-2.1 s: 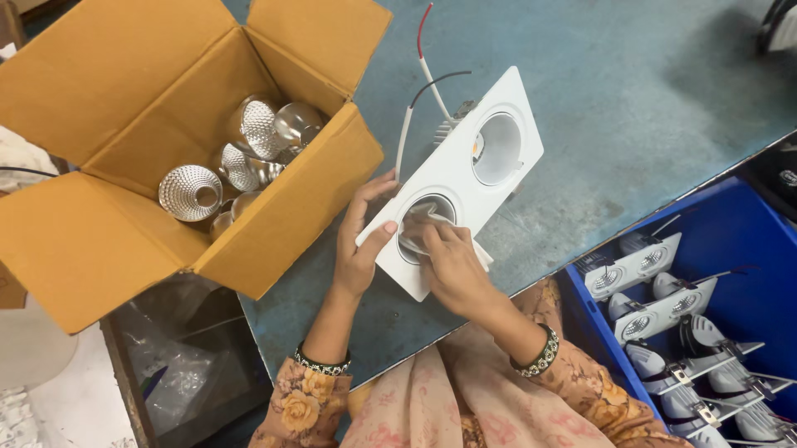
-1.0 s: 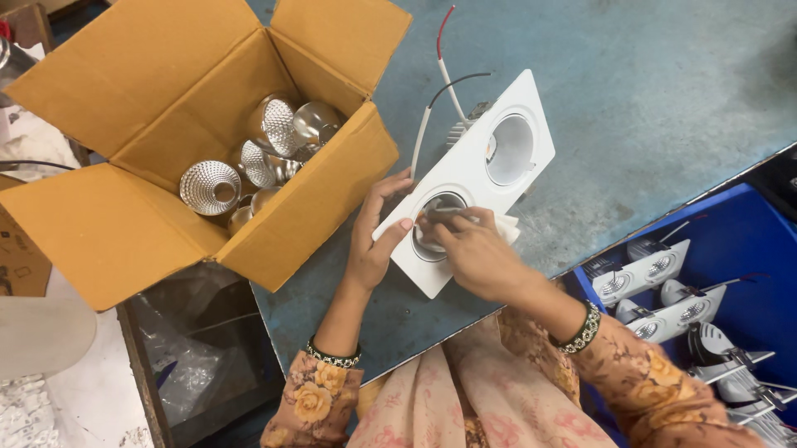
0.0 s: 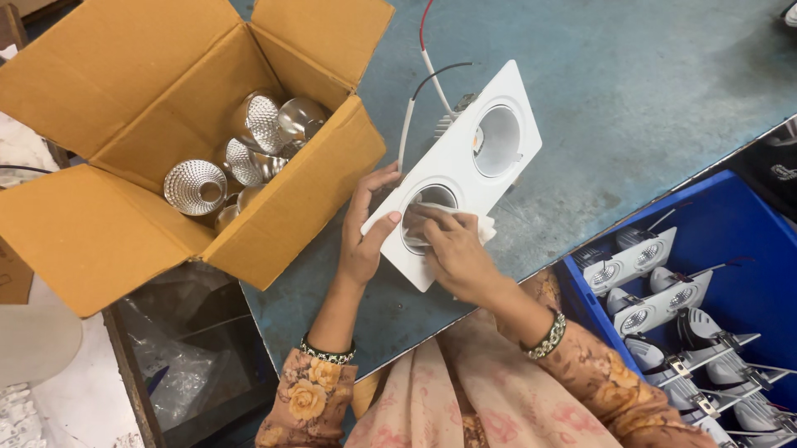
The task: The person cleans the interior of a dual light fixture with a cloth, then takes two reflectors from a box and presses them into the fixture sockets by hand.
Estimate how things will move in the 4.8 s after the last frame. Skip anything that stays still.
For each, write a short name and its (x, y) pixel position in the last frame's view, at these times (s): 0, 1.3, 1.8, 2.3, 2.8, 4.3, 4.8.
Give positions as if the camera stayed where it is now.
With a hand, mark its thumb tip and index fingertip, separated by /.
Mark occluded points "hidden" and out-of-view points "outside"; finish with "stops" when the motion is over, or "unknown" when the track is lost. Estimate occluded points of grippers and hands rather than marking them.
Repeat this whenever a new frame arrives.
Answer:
white cloth: (463, 224) (454, 219) (459, 218) (454, 217) (456, 220) (445, 225) (430, 229)
right hand: (431, 257)/(416, 232) (424, 246)/(415, 231) (419, 245)/(405, 223) (424, 254)/(417, 244) (430, 235)/(422, 207) (425, 246)/(413, 217) (422, 243)/(416, 247)

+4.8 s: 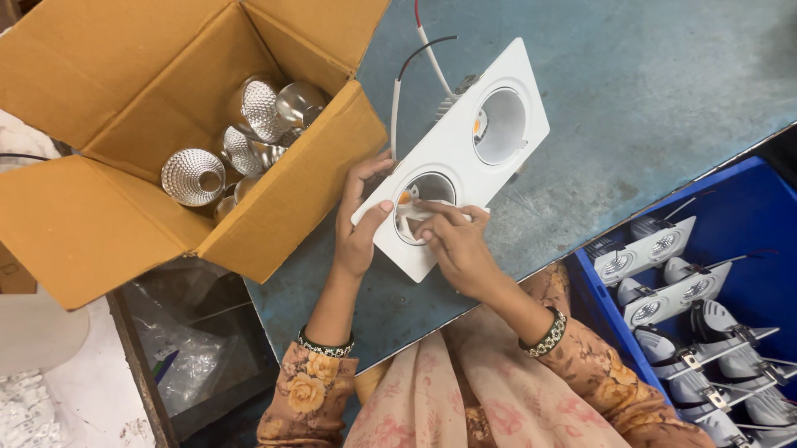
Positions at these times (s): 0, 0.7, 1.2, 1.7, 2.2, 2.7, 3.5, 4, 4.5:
white dual light fixture: (458, 162) (458, 162) (456, 162) (454, 166) (454, 168) (453, 167) (451, 166) (447, 166) (439, 166)
white cloth: (436, 218) (529, 223) (587, 155) (505, 133) (519, 153) (518, 150) (509, 177) (481, 178) (494, 181)
left hand: (388, 204)/(388, 164) (389, 206)/(389, 164) (385, 205)/(385, 164) (382, 207)/(380, 165) (382, 211)/(383, 171) (382, 212)/(381, 170) (380, 208)/(380, 167) (372, 209)/(371, 168) (365, 211)/(364, 168)
right hand: (427, 232)/(421, 236) (580, 204)/(541, 192) (595, 151)/(608, 152) (493, 143)/(493, 118) (489, 166)/(478, 141) (504, 156)/(482, 147) (487, 148)/(486, 138) (478, 146)/(480, 124) (478, 159)/(470, 145)

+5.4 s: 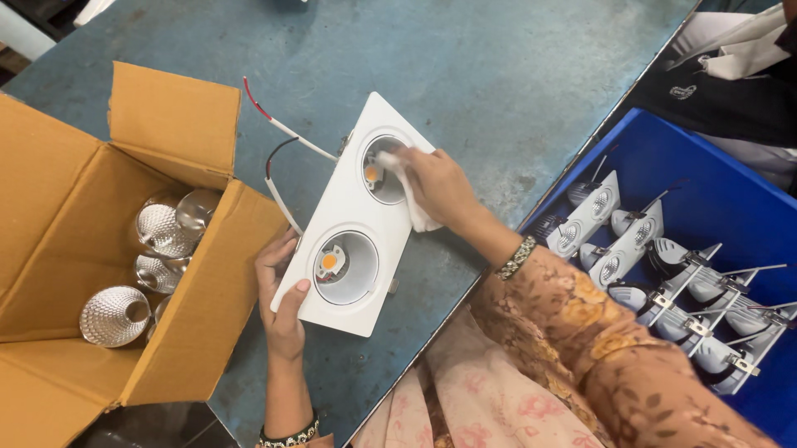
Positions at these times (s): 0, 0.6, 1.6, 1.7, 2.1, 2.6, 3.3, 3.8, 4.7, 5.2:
white dual light fixture: (361, 217) (365, 214) (368, 217) (368, 216) (368, 217) (368, 215) (369, 216) (370, 215) (368, 213) (387, 207)
white cloth: (413, 199) (412, 218) (405, 225) (405, 224) (411, 224) (417, 222) (421, 215) (407, 226) (482, 143) (475, 160)
left hand: (304, 282)/(293, 244) (309, 278)/(297, 239) (310, 284)/(299, 244) (310, 284)/(300, 244) (311, 283)/(299, 242) (311, 280)/(299, 242) (312, 281)/(300, 241) (313, 278)/(301, 238) (315, 273)/(302, 234) (355, 271)/(328, 221)
right hand: (405, 172)/(395, 156) (394, 187)/(387, 172) (400, 191)/(381, 176) (398, 191)/(384, 180) (398, 193)/(382, 178) (404, 185)/(384, 174) (404, 188)/(398, 180) (400, 189)/(388, 175) (499, 121)/(496, 107) (446, 198)/(465, 156)

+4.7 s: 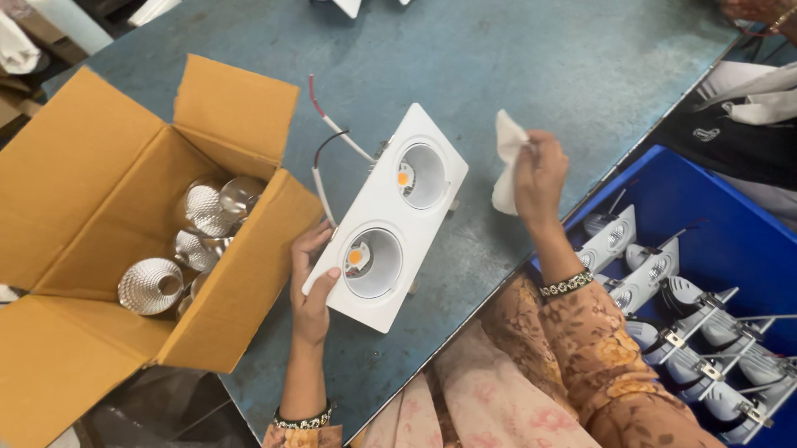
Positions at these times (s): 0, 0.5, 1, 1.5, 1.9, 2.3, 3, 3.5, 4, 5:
white dual light fixture: (392, 218) (412, 213) (460, 199) (451, 222) (472, 212) (481, 211) (482, 212) (473, 218) (464, 225) (463, 229)
silver reflector cup: (204, 209) (204, 209) (204, 209) (204, 209) (204, 209) (204, 209) (231, 180) (481, 239) (477, 279) (473, 286)
left hand: (336, 269)/(328, 232) (375, 271)/(354, 221) (364, 276)/(381, 230) (367, 246)/(366, 243) (418, 213)/(398, 196) (442, 231)/(418, 200) (447, 219)/(426, 182) (430, 238)/(425, 216) (421, 244)/(425, 223) (420, 250)/(423, 224)
right hand: (525, 144)/(524, 131) (468, 211)/(490, 173) (494, 215)/(484, 201) (496, 213)/(482, 189) (519, 209)/(506, 187) (524, 152)/(531, 113) (247, 203)/(212, 146) (506, 272)/(460, 200) (491, 315)/(471, 279) (498, 316)/(471, 285)

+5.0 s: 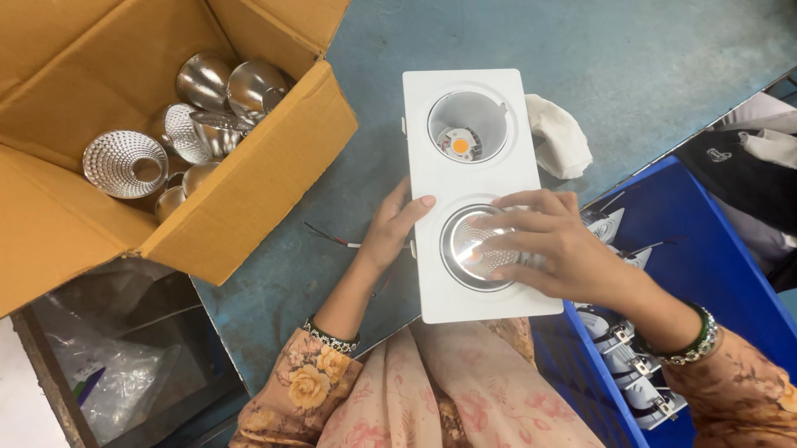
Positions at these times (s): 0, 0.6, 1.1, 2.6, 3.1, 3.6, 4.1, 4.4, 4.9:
white dual light fixture: (477, 187) (477, 190) (475, 189) (482, 201) (483, 199) (473, 191) (451, 197) (453, 203) (455, 205)
silver reflector cup: (483, 246) (481, 250) (484, 249) (493, 258) (492, 257) (485, 249) (464, 256) (467, 261) (469, 265)
left hand: (429, 197)/(434, 172) (429, 201)/(441, 183) (429, 201)/(442, 193) (436, 209)/(460, 196) (440, 215)/(460, 203) (457, 240)/(455, 206) (436, 247)/(439, 230) (437, 251)/(437, 238) (442, 255)/(440, 238)
right hand: (496, 280)/(478, 245) (508, 285)/(469, 258) (513, 282)/(484, 259) (525, 269)/(475, 271) (513, 297)/(455, 264) (510, 297)/(489, 267) (511, 304)/(488, 274) (519, 317)/(490, 280) (524, 309)/(492, 286)

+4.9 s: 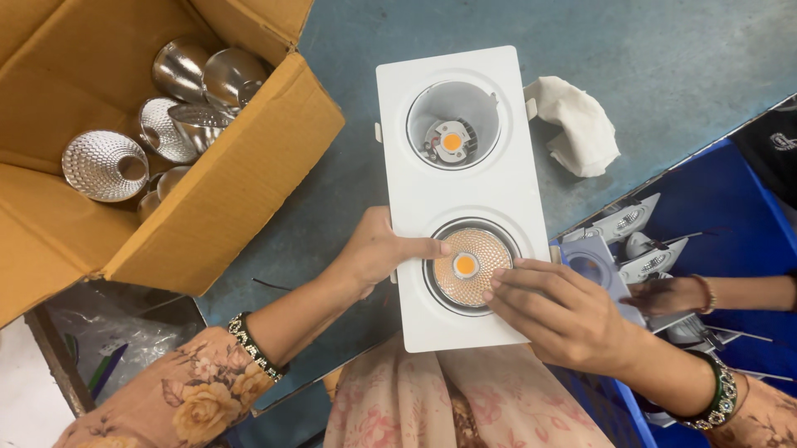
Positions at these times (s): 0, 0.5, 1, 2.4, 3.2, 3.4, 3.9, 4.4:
white dual light fixture: (462, 195) (458, 198) (479, 174) (495, 166) (464, 153) (456, 175) (473, 210) (465, 208)
silver reflector cup: (472, 265) (468, 270) (484, 241) (500, 220) (473, 207) (486, 227) (524, 251) (528, 227)
silver reflector cup: (234, 80) (234, 80) (234, 80) (202, 21) (529, 265) (562, 245) (576, 220) (539, 169)
left hand: (445, 250)/(446, 230) (447, 248)/(445, 230) (457, 185)/(459, 197) (450, 149)/(417, 97) (413, 93)/(414, 55) (392, 138)/(379, 92) (370, 166)/(368, 141) (361, 218)/(347, 182)
right hand: (530, 312)/(495, 287) (496, 326)/(475, 311) (519, 286)/(489, 277) (229, 36)/outside (524, 269)/(554, 234) (557, 249)/(579, 211) (591, 234)/(605, 198) (549, 179)/(559, 139)

